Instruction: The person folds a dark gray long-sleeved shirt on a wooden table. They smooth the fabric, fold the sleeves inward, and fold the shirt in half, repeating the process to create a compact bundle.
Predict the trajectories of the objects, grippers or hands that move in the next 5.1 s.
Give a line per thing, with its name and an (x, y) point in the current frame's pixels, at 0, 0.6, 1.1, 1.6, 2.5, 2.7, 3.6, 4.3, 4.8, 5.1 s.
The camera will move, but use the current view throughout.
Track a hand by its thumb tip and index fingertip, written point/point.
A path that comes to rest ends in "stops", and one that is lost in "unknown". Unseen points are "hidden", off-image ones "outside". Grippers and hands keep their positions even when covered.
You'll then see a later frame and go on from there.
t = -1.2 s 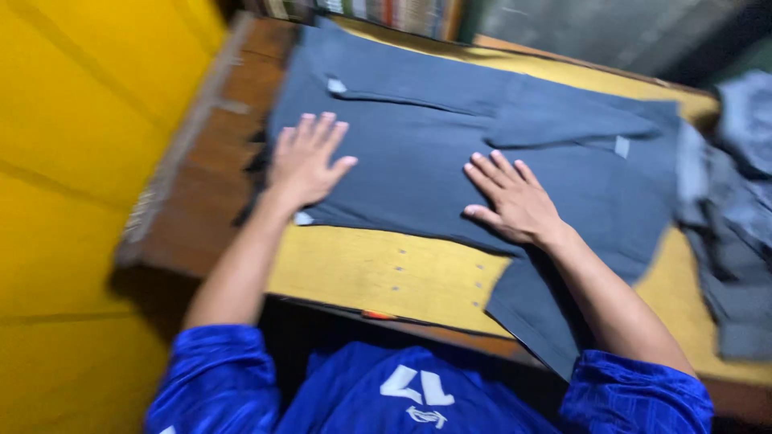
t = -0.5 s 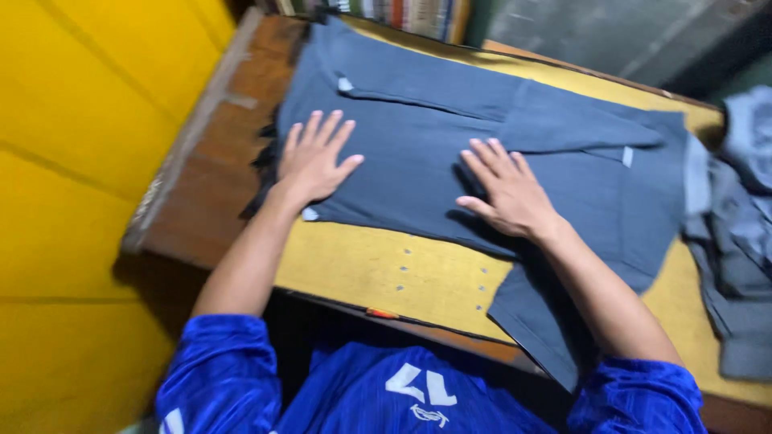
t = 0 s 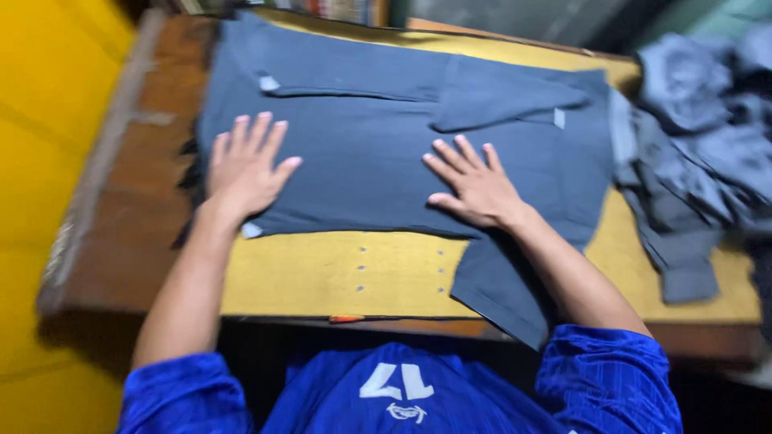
dark gray polo shirt: (404, 147) (398, 145) (400, 139) (400, 144) (398, 139) (402, 142) (433, 138) (421, 139) (415, 152) (410, 143)
left hand: (292, 162)/(279, 128) (283, 161)/(268, 128) (283, 156)/(275, 125) (281, 148)/(277, 123) (265, 142)/(261, 113) (267, 145)/(263, 118) (384, 135)/(408, 116) (524, 192)/(524, 160) (288, 172)/(256, 137) (480, 185)/(491, 154)
right hand: (429, 199)/(428, 158) (420, 191)/(418, 141) (405, 199)/(397, 154) (436, 196)/(434, 149) (504, 198)/(514, 160) (431, 183)/(430, 141) (554, 166)/(557, 139) (565, 156)/(568, 136) (557, 148)/(559, 129) (567, 156)/(564, 136)

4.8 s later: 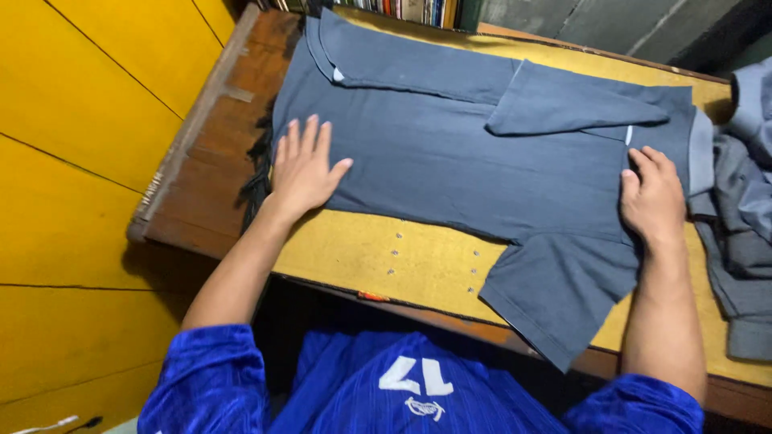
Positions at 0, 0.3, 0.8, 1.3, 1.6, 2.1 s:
dark gray polo shirt: (470, 157) (467, 148) (478, 152) (469, 158) (459, 145) (482, 166)
left hand: (347, 160)/(324, 124) (534, 199)/(550, 169) (542, 213)/(542, 175) (392, 161)/(377, 121) (584, 215)/(598, 183) (407, 146)/(397, 111)
right hand: (629, 174)/(635, 153) (640, 183)/(640, 162) (633, 189)/(636, 168) (628, 185)/(634, 163) (646, 182)/(646, 162) (637, 185)/(643, 165)

